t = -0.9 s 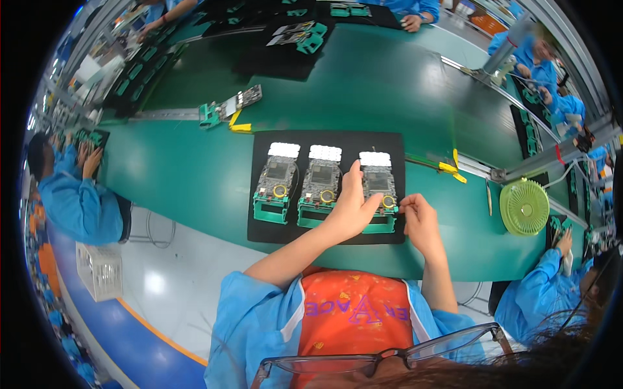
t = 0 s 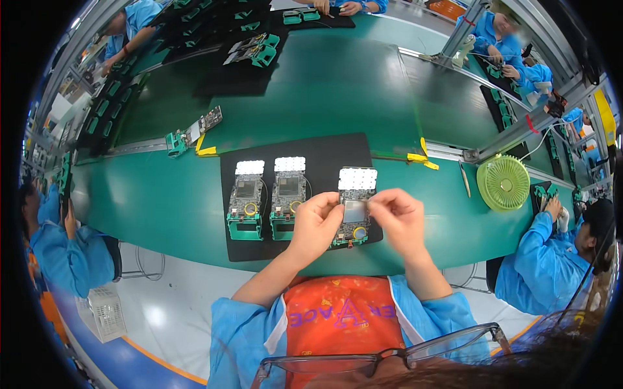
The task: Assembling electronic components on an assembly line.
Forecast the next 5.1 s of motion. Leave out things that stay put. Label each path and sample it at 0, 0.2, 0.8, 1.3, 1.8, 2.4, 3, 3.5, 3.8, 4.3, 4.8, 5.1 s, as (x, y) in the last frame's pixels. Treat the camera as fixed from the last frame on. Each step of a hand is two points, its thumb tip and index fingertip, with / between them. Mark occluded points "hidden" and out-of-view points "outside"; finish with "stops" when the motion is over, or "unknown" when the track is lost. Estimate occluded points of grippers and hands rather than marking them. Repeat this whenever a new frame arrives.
circuit board with white keypad and green housing: (354, 206) (355, 210) (356, 211) (356, 212) (368, 202) (346, 196) (346, 195) (346, 194) (350, 194) (349, 194) (340, 200) (337, 203)
circuit board with green end bracket: (194, 130) (194, 130) (194, 130) (194, 130) (194, 130) (194, 130) (202, 126) (195, 132) (176, 150) (160, 175) (149, 178) (147, 185)
left hand: (341, 208)/(347, 201) (342, 211)/(346, 205) (343, 212)/(347, 208) (342, 210)/(346, 211) (352, 215)/(350, 215) (287, 165)/(273, 144) (187, 137)/(175, 145) (176, 143)/(173, 140) (156, 161)/(154, 154) (141, 181)/(140, 176) (136, 176)/(136, 174) (131, 185)/(132, 184)
right hand: (372, 201)/(373, 200) (357, 210)/(358, 208) (356, 207)/(357, 208) (357, 211)/(359, 210) (362, 214)/(365, 213) (371, 192)/(373, 182) (361, 201)/(360, 189) (358, 205)/(356, 194) (359, 202)/(357, 191) (361, 193)/(359, 184) (337, 185)/(335, 179) (330, 190)/(327, 185)

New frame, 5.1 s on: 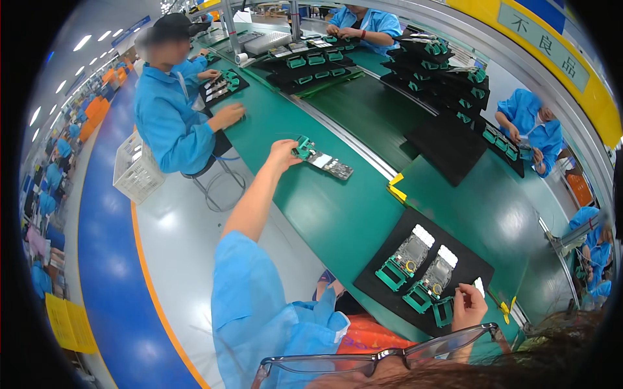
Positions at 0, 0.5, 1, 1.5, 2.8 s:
circuit board with white keypad and green housing: (457, 303) (459, 301) (449, 303) (460, 289) (564, 321)
circuit board with green end bracket: (322, 160) (293, 139) (292, 122) hidden hidden
black foam mat: (425, 274) (425, 274) (425, 274) (435, 279) (551, 305)
circuit board with white keypad and green housing: (407, 257) (407, 257) (407, 257) (410, 264) (540, 292)
circuit board with white keypad and green housing: (433, 278) (433, 278) (433, 278) (442, 280) (556, 310)
left hand: (298, 141)/(295, 140) (292, 155)/(277, 150) (358, 261)/(363, 244) (364, 264)/(373, 255) (495, 289)/(501, 273)
right hand: (459, 292)/(460, 288) (467, 301)/(469, 296) (469, 319)/(475, 311) (474, 308)/(483, 298) (484, 313)/(496, 308)

